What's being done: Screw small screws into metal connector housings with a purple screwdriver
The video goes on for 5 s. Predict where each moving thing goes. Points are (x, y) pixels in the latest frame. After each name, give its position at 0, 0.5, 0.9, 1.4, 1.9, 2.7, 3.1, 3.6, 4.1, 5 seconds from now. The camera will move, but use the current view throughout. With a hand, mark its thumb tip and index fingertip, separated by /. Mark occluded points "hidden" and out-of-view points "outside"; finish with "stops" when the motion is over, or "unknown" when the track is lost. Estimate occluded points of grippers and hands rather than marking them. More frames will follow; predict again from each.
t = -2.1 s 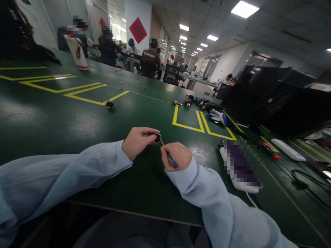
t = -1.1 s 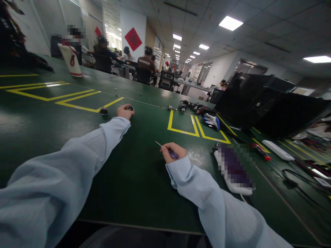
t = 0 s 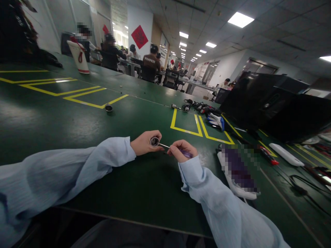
purple screwdriver: (177, 150) (176, 153) (176, 154) (175, 152) (174, 152) (174, 152) (175, 154) (175, 152) (175, 159) (178, 153)
round metal connector housing: (154, 142) (155, 146) (155, 144) (155, 144) (154, 143) (154, 143) (155, 146) (154, 144) (155, 148) (156, 150)
left hand: (164, 150)/(159, 144) (164, 150)/(158, 149) (163, 148)/(158, 148) (163, 148)/(158, 148) (164, 147)/(157, 147) (163, 147)/(158, 147) (163, 147)/(157, 148) (163, 147)/(158, 147) (165, 155)/(159, 152) (164, 155)/(160, 153)
right hand: (171, 146)/(171, 149) (168, 148)/(168, 153) (167, 149)/(168, 153) (171, 147)/(172, 152) (171, 148)/(171, 151) (171, 148)/(171, 152) (167, 148)/(168, 154) (170, 147)/(170, 153) (167, 154)/(168, 161) (171, 145)/(172, 156)

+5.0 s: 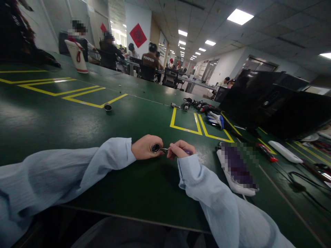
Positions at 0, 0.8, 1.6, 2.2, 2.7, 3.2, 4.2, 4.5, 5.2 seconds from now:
round metal connector housing: (156, 148) (154, 146) (154, 145) (156, 148) (155, 147) (155, 144) (149, 139) (149, 138) (146, 138)
left hand: (163, 152)/(160, 151) (164, 150)/(160, 149) (164, 150)/(159, 149) (164, 153)/(160, 152) (164, 153)/(161, 151) (165, 150)/(160, 149) (163, 147)/(158, 144) (163, 146)/(157, 142) (162, 141)/(156, 142)
right hand: (170, 143)/(171, 153) (172, 143)/(171, 150) (171, 141)/(172, 148) (166, 149)/(167, 158) (169, 144)/(170, 153) (173, 142)/(173, 148) (171, 143)/(169, 147) (171, 142)/(169, 146) (174, 142)/(173, 145)

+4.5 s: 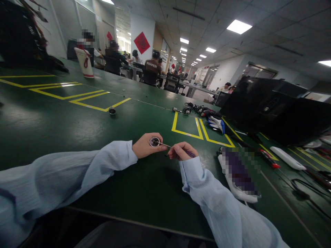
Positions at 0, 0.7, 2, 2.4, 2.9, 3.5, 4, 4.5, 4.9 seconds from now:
purple screwdriver: (177, 149) (179, 148) (178, 144) (179, 143) (187, 137) (187, 141) (180, 143) (182, 142) (192, 155)
round metal connector housing: (155, 142) (152, 142) (101, 111) (97, 106) (168, 120) (178, 127) stops
round metal connector housing: (112, 112) (112, 112) (112, 112) (112, 112) (112, 112) (112, 112) (111, 112) (139, 137) (161, 158)
left hand: (167, 150)/(161, 146) (166, 145)/(160, 146) (112, 114)/(107, 110) (107, 108)/(103, 104) (171, 125)/(174, 119) (168, 139)/(170, 136) (120, 115)/(118, 104) (147, 141)/(141, 138) (169, 181)/(167, 157)
right hand: (175, 146)/(173, 150) (178, 146)/(177, 149) (178, 140)/(178, 143) (178, 140)/(179, 143) (186, 135)/(186, 135) (182, 138)/(183, 138) (176, 140)/(175, 141) (180, 137)/(175, 139) (186, 141)/(184, 161)

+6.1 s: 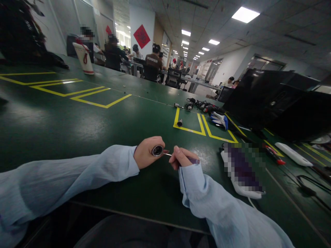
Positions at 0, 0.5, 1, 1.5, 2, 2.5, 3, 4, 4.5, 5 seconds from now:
right hand: (174, 146)/(170, 162) (172, 148)/(167, 160) (175, 146)/(168, 157) (173, 146)/(167, 158) (173, 148)/(166, 158) (178, 145)/(170, 155) (168, 154)/(165, 164) (176, 143)/(171, 155) (172, 147)/(166, 159) (175, 144)/(169, 156)

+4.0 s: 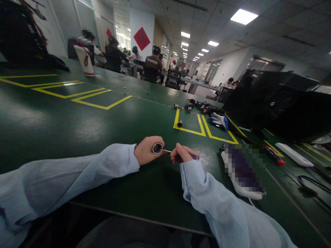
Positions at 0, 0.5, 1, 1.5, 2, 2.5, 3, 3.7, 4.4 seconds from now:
purple screwdriver: (182, 154) (179, 157) (180, 154) (183, 157) (180, 158) (180, 158) (183, 158) (169, 149) (199, 125)
round metal connector housing: (157, 148) (155, 148) (155, 147) (154, 145) (153, 145) (153, 144) (152, 143) (159, 145) (194, 129)
left hand: (167, 151)/(160, 152) (166, 152)/(159, 152) (167, 152)/(159, 151) (167, 150)/(158, 149) (167, 150)/(159, 148) (166, 149)/(158, 148) (166, 147)/(158, 147) (165, 151)/(167, 133) (167, 150)/(169, 148)
right hand: (176, 143)/(172, 155) (172, 147)/(167, 159) (175, 144)/(169, 156) (176, 149)/(169, 160) (171, 153)/(166, 161) (170, 155)/(165, 161) (174, 153)/(170, 161) (163, 149)/(162, 150) (196, 129)/(193, 129)

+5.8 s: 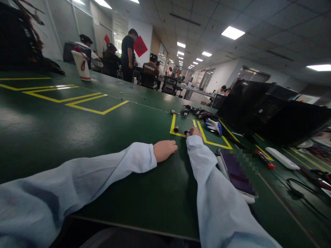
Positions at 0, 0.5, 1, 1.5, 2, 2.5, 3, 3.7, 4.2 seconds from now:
purple screwdriver: (192, 130) (196, 129) (188, 129) (173, 158) (169, 161) (187, 154) (179, 159) stops
round metal connector housing: (188, 133) (191, 133) (180, 128) (162, 161) (161, 165) (157, 152) (159, 143) (160, 147) (159, 150)
left hand: (174, 151)/(174, 153) (183, 137)/(185, 138) (174, 141)/(175, 131) (160, 166)/(166, 159) (162, 159)/(162, 164) (155, 155)/(160, 151) (160, 151)/(161, 139) (162, 151)/(163, 143) (162, 154)/(162, 145)
right hand: (189, 134)/(189, 130) (191, 132)/(192, 130) (180, 125)/(185, 127) (165, 163)/(168, 159) (165, 170)/(165, 165) (178, 147)/(176, 155) (171, 151)/(173, 164) (180, 150)/(176, 158) (172, 151)/(171, 162)

